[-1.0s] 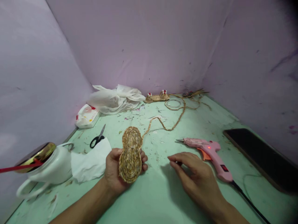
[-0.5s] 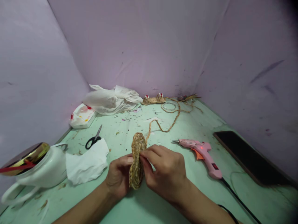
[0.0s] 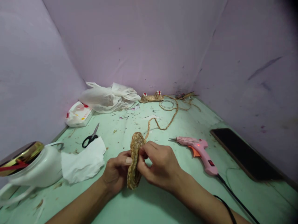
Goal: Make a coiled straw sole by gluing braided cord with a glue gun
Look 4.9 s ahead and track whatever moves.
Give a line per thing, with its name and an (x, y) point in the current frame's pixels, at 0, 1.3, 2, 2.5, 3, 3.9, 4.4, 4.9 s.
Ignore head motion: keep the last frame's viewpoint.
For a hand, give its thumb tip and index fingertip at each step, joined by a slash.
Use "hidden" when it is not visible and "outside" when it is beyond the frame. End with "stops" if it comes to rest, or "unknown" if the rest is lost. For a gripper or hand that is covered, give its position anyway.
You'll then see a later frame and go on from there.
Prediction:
coiled straw sole: (136, 160) (125, 146) (124, 148) (141, 170) (145, 175) (143, 167) (141, 173) (141, 172)
pink glue gun: (198, 148) (198, 148) (198, 148) (198, 148) (198, 148) (198, 148) (199, 154) (209, 147)
left hand: (131, 162)/(139, 156) (117, 145)/(131, 140) (117, 146)/(132, 144) (136, 179)/(138, 170) (140, 173)/(141, 171) (142, 173)/(142, 161) (131, 152)/(130, 149) (132, 166)/(131, 162)
right hand: (142, 157)/(142, 160) (143, 195)/(156, 206) (148, 156)/(155, 178) (177, 142)/(178, 157) (164, 165)/(161, 162) (196, 148)/(203, 152) (195, 163)/(214, 175) (205, 161)/(202, 159)

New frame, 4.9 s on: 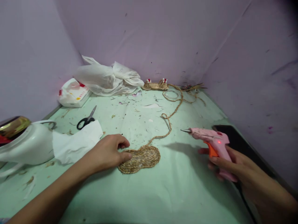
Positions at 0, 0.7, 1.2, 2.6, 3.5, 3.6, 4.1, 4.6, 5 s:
coiled straw sole: (139, 159) (141, 159) (155, 157) (148, 159) (148, 159) (148, 159) (148, 161) (149, 159) (150, 159)
pink glue gun: (215, 141) (196, 146) (198, 144) (200, 153) (201, 153) (203, 152) (209, 153) (215, 151) (219, 152)
left hand: (130, 153)/(128, 149) (136, 155)/(134, 142) (153, 169)/(161, 156) (143, 161)/(146, 161) (143, 161)/(148, 160) (142, 161)/(147, 160) (144, 161)/(146, 162) (143, 160)/(145, 160) (146, 158)/(145, 161)
right hand: (206, 154)/(203, 153) (192, 161)/(187, 154) (192, 159)/(189, 154) (202, 163)/(190, 172) (202, 162)/(195, 174) (204, 162)/(196, 172) (207, 164)/(193, 171) (210, 162)/(195, 168) (211, 163)/(199, 169)

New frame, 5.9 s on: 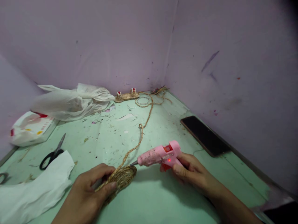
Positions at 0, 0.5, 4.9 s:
coiled straw sole: (119, 180) (118, 182) (74, 210)
pink glue gun: (164, 156) (164, 157) (129, 147)
left hand: (117, 179)/(119, 181) (116, 181)/(119, 182) (133, 176)/(135, 171)
right hand: (171, 164)/(163, 170) (169, 166)/(164, 172) (169, 152)/(164, 158)

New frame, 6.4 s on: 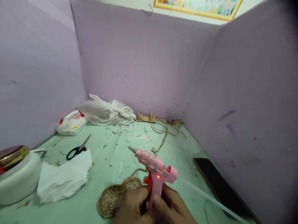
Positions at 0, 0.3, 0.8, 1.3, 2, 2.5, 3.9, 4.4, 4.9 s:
coiled straw sole: (117, 195) (130, 189) (131, 186) (145, 180) (147, 181) (150, 186) (145, 180) (143, 180) (141, 180)
pink glue gun: (156, 170) (171, 168) (171, 177) (185, 182) (184, 185) stops
translucent glue stick: (212, 200) (214, 194) (218, 182) (232, 185) (231, 184) (229, 184) (234, 185) stops
left hand: (164, 208)/(154, 212) (132, 191)/(135, 188) (124, 199)/(127, 190) (130, 188)/(138, 171) (131, 185)/(138, 171) (132, 191)/(139, 176) (131, 184)/(136, 169) (130, 185)/(135, 168) (130, 185)/(134, 167)

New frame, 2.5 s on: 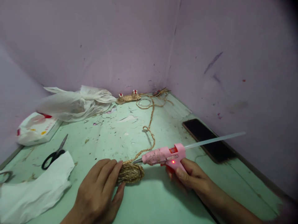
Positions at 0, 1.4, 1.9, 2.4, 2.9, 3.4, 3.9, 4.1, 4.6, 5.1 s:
coiled straw sole: (128, 174) (120, 169) (118, 170) stops
translucent glue stick: (215, 140) (220, 140) (221, 141) (221, 142) (223, 143) (223, 143) (225, 144) (226, 144) (227, 145) hidden
left hand: (119, 179)/(122, 164) (115, 174)/(116, 158) (115, 175)/(115, 157) (115, 174)/(114, 156) (115, 175)/(115, 158) (116, 176)/(114, 158) stops

